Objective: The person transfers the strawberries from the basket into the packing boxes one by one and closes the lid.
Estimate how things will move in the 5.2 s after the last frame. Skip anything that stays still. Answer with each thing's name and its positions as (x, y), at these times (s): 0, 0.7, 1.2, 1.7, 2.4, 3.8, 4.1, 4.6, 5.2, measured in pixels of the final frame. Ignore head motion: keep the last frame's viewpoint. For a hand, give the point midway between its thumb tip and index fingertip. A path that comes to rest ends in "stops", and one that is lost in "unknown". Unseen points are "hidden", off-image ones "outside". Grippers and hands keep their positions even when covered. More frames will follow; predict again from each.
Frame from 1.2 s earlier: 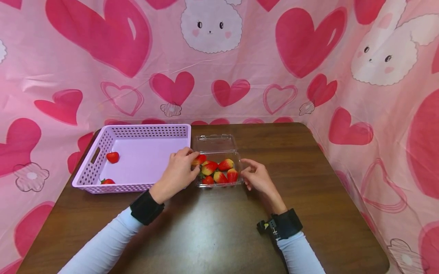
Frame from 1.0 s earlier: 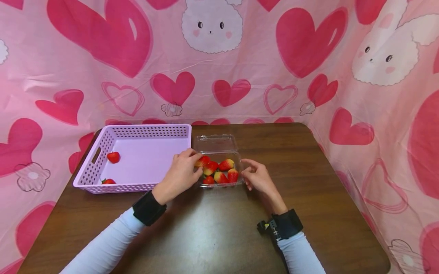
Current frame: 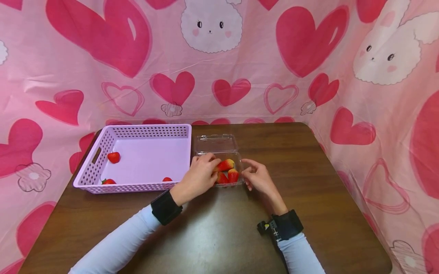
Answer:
left hand: (220, 170) (225, 171) (226, 171) (226, 173) (224, 172) (211, 157) (205, 158) (188, 161) (177, 168)

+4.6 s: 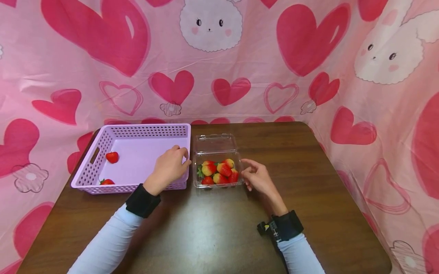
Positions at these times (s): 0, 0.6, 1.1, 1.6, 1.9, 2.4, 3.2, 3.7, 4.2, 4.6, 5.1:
left hand: (187, 161) (176, 168) (172, 178) (168, 180) (169, 178) (165, 179) (164, 179) (164, 177) (167, 175) (168, 174) (169, 171)

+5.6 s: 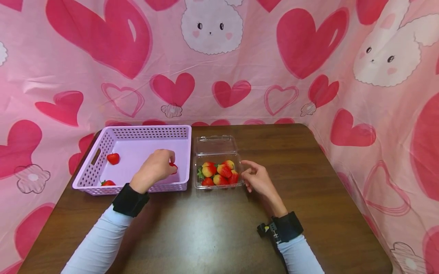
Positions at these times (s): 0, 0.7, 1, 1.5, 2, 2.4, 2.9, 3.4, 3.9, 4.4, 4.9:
red strawberry: (173, 167) (178, 162) (180, 162) (182, 162) (187, 164) (193, 166) (198, 168) (204, 171) (211, 176) (214, 178) (216, 178)
left hand: (173, 169) (177, 164) (181, 164) (184, 163) (190, 165) (196, 167) (202, 170) (208, 173) (215, 178) (218, 179) (220, 181)

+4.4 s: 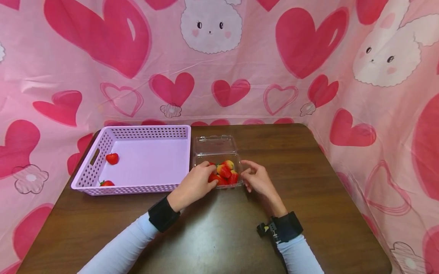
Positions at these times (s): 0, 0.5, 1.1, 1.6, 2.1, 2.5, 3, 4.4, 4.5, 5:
left hand: (217, 179) (219, 181) (218, 181) (217, 181) (216, 177) (209, 170) (199, 168) (155, 169) (154, 169) (130, 176)

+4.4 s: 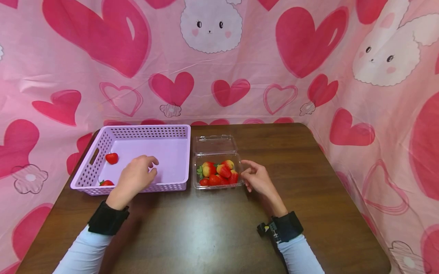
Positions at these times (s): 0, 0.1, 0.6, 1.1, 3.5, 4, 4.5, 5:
red strawberry with green leaves: (107, 183) (107, 183) hidden hidden hidden hidden (125, 180) (128, 172)
left hand: (155, 168) (153, 169) (130, 176) (122, 177) unknown

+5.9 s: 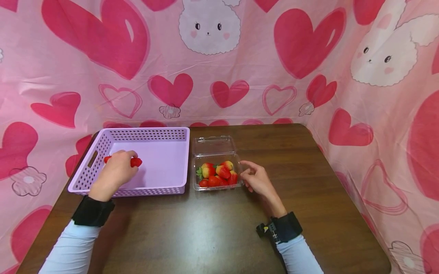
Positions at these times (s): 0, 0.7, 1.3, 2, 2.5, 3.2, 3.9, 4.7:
red strawberry with green leaves: (135, 162) (144, 158) (153, 156) (162, 157) (168, 159) (179, 160) (193, 163) (206, 165)
left hand: (134, 163) (144, 159) (153, 157) (161, 158) (167, 160) (180, 162) (194, 164) (207, 167)

